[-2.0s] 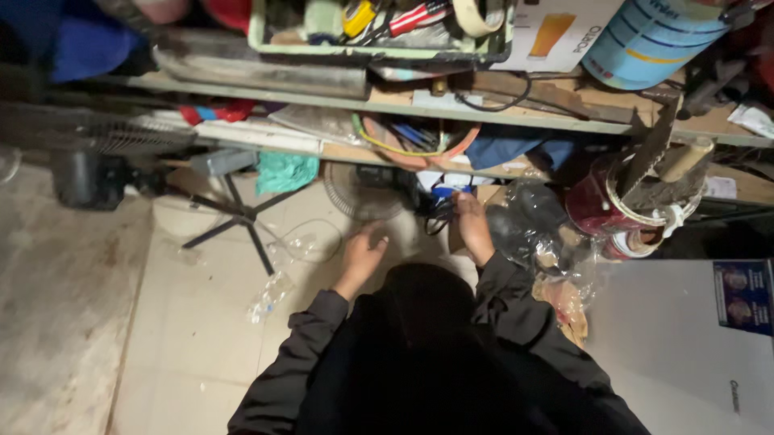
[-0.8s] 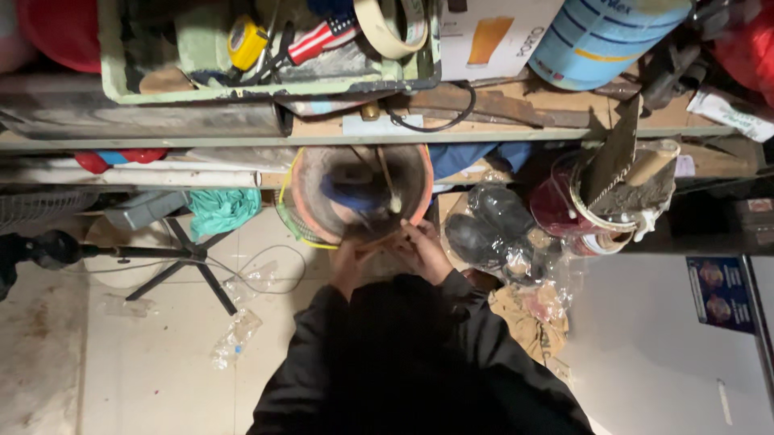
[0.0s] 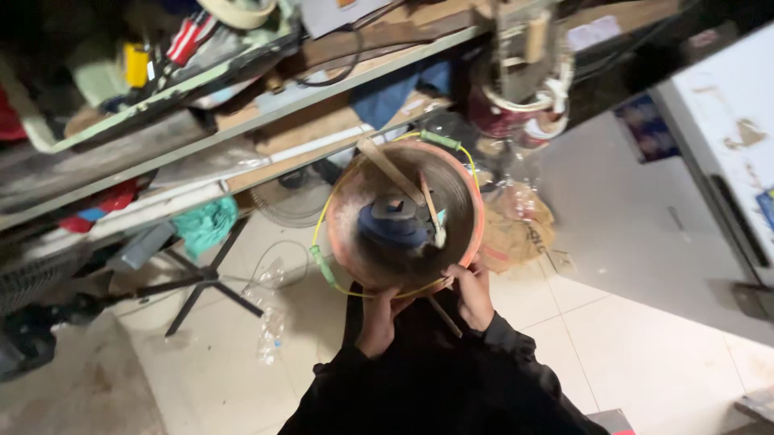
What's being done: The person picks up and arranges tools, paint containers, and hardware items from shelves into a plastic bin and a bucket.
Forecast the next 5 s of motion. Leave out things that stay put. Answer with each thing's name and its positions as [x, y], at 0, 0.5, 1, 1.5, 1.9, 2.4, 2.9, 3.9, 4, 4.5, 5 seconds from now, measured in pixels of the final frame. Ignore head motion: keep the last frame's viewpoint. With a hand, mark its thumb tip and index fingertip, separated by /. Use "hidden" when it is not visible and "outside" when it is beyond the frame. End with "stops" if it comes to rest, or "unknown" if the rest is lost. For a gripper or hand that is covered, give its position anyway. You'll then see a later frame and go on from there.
orange bucket with yellow handles: [405, 217] [579, 205] outside outside outside outside outside outside outside outside outside
long rusty metal rod: [443, 314] [619, 341] outside outside outside outside outside outside outside outside outside
left hand: [397, 284]/[395, 274] [526, 287]/[523, 274] [698, 215]/[691, 203] outside outside outside outside outside outside outside outside
right hand: [449, 271]/[452, 256] [605, 289]/[611, 269] outside outside outside outside outside outside outside outside outside

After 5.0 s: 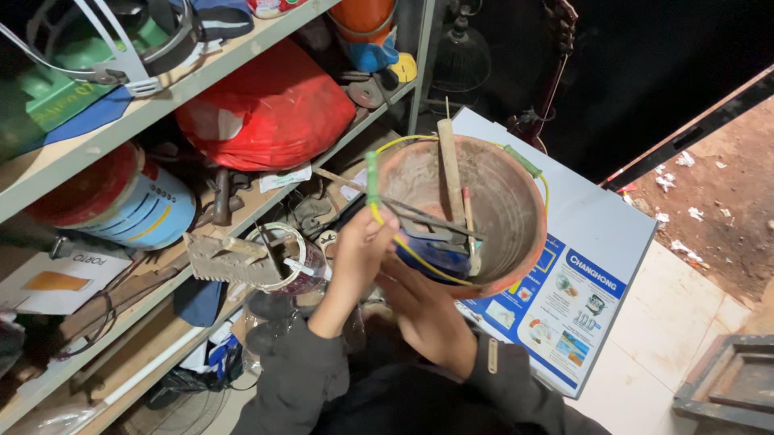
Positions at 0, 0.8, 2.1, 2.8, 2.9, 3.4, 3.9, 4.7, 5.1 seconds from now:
long rusty metal rod: [399, 205] [446, 203] [388, 208] [359, 191] stops
notched trowel: [232, 260] [232, 260] [232, 260] [232, 260] [232, 260] [232, 260] [236, 267] [236, 263] [204, 281]
left hand: [397, 221]/[397, 224] [401, 207]/[388, 215] [384, 214]/[365, 190] [352, 184]/[358, 183] [358, 205]/[347, 192] [280, 283]/[269, 272] [280, 258]/[278, 254] [291, 274]/[284, 264] [268, 292]/[258, 283]
right hand: [406, 302]/[393, 283] [383, 244]/[369, 222] [406, 203]/[394, 192] [409, 219]/[405, 190] [398, 218]/[397, 180] [314, 270]/[310, 266] [313, 262]/[302, 245] [310, 254]/[304, 250] [313, 265]/[298, 254]

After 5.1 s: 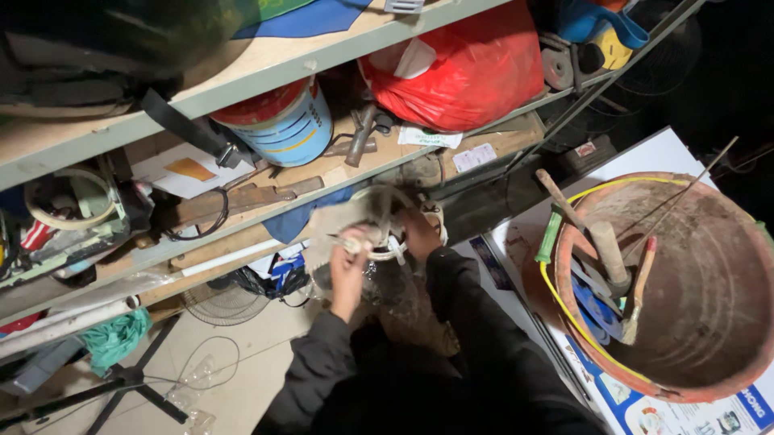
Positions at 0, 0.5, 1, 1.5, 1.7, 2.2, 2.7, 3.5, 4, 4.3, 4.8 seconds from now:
notched trowel: [345, 230] [330, 236] [333, 233] [341, 219] [341, 222] [356, 225] [382, 240] [425, 296] [635, 314] outside [736, 234]
maroon paint pail with white rim: [382, 225] [374, 240] [375, 231] [360, 245] [359, 244] [351, 235] [357, 237] [373, 262] [388, 294] [417, 296] [418, 291]
left hand: [369, 246]/[364, 233] [358, 263]/[350, 223] [372, 264]/[356, 258] [368, 268]/[352, 257] [368, 266]/[343, 253] [351, 264]/[327, 253] [347, 253]/[337, 254] [350, 286]/[343, 282] [348, 307]/[348, 294] [370, 299]/[364, 293] [371, 300]/[367, 290]
right hand: [407, 229]/[398, 212] [354, 242]/[348, 223] [355, 239]/[346, 215] [355, 222]/[360, 202] [358, 227]/[359, 200] [374, 233]/[377, 216] [404, 250]/[409, 224] [434, 307]/[438, 285] [668, 376]/[693, 344] outside [674, 249]/[722, 242]

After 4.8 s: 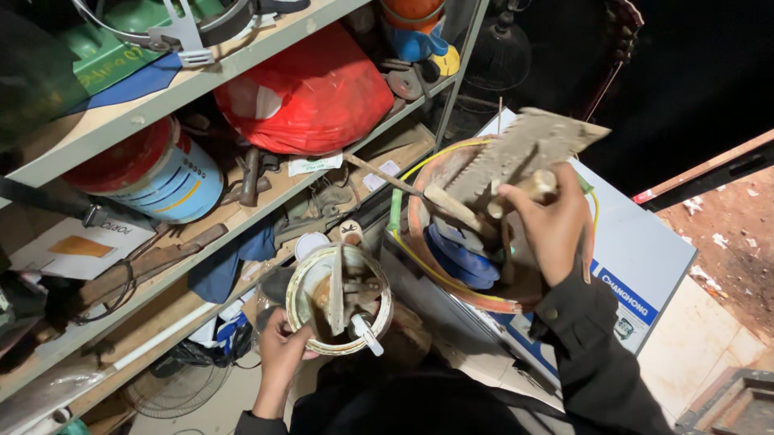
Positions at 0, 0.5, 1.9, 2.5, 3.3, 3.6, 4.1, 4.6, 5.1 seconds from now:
notched trowel: [522, 163] [484, 161] [477, 151] stops
maroon paint pail with white rim: [339, 300] [347, 307] [358, 324] [350, 321] [355, 312] [364, 310] [368, 312] [369, 312] [379, 319]
flat trowel with wooden handle: [340, 291] [340, 291] [339, 322] [358, 322] [580, 277] [552, 215] [445, 188] [438, 206] [454, 213]
left hand: [310, 327]/[304, 319] [316, 331]/[308, 323] [326, 349]/[315, 346] [322, 344]/[310, 343] [316, 339]/[305, 334] [324, 330]/[314, 324] [328, 334]/[316, 327] [328, 335]/[314, 326] [338, 336]/[321, 329]
right hand: [504, 191]/[533, 174] [469, 188]/[496, 175] [366, 331]/[367, 319] [393, 334]/[392, 319] [710, 275]/[686, 254] [556, 233]/[555, 235] [444, 190]/[464, 196] [440, 223]/[462, 221] [363, 335]/[364, 316]

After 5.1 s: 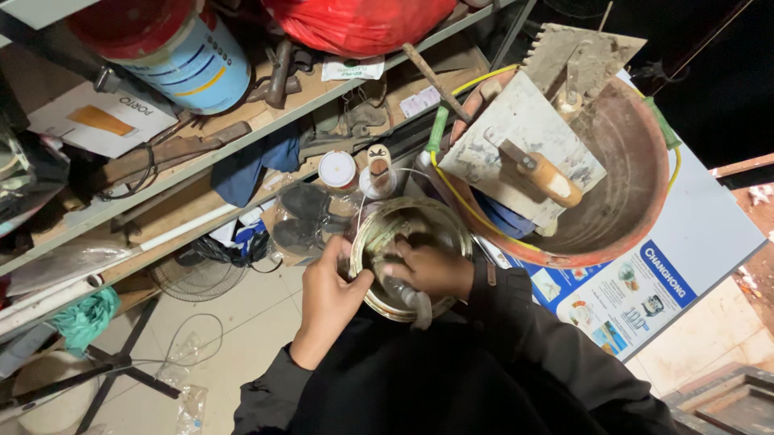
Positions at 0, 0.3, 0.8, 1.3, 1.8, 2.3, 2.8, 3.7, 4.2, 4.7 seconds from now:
wide paintbrush with red-tipped handle: [397, 242] [396, 247] [429, 256] [472, 253] [487, 268] [605, 289] [722, 235] [638, 173] [641, 188] [598, 193]
right hand: [388, 271]/[390, 252] [398, 264]/[393, 248] [465, 271]/[467, 255] [522, 274]/[524, 259] [577, 316]/[560, 305] [686, 338]/[684, 338] [771, 247]/outside [690, 153]/[699, 150] [668, 182]/[678, 183] [602, 193]/[606, 184]

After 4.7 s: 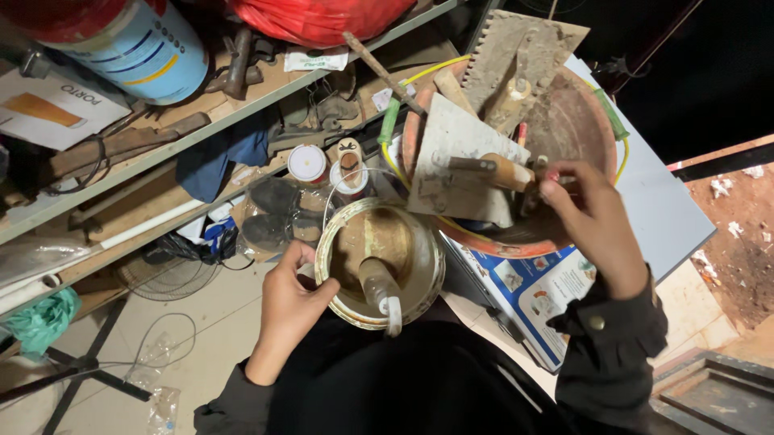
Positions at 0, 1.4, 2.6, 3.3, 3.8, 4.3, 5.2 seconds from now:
maroon paint pail with white rim: [380, 263] [356, 257] [361, 255] [346, 265] [350, 289] [335, 289] [333, 283]
wide paintbrush with red-tipped handle: [539, 184] [522, 208] stops
clear spray bottle with white nozzle: [381, 288] [413, 262] [548, 156] [500, 166] stops
left hand: [331, 278]/[314, 264] [318, 274]/[297, 266] [314, 274]/[298, 263] [299, 288]/[283, 275] [314, 298]/[301, 287] [303, 295]/[290, 281] [299, 288]/[289, 271]
right hand: [543, 184]/[548, 176] [490, 303]/[483, 270] [562, 175]/[583, 160] [390, 300]/[369, 280] [316, 260]/[312, 255] [312, 255]/[310, 251] [326, 260]/[325, 258]

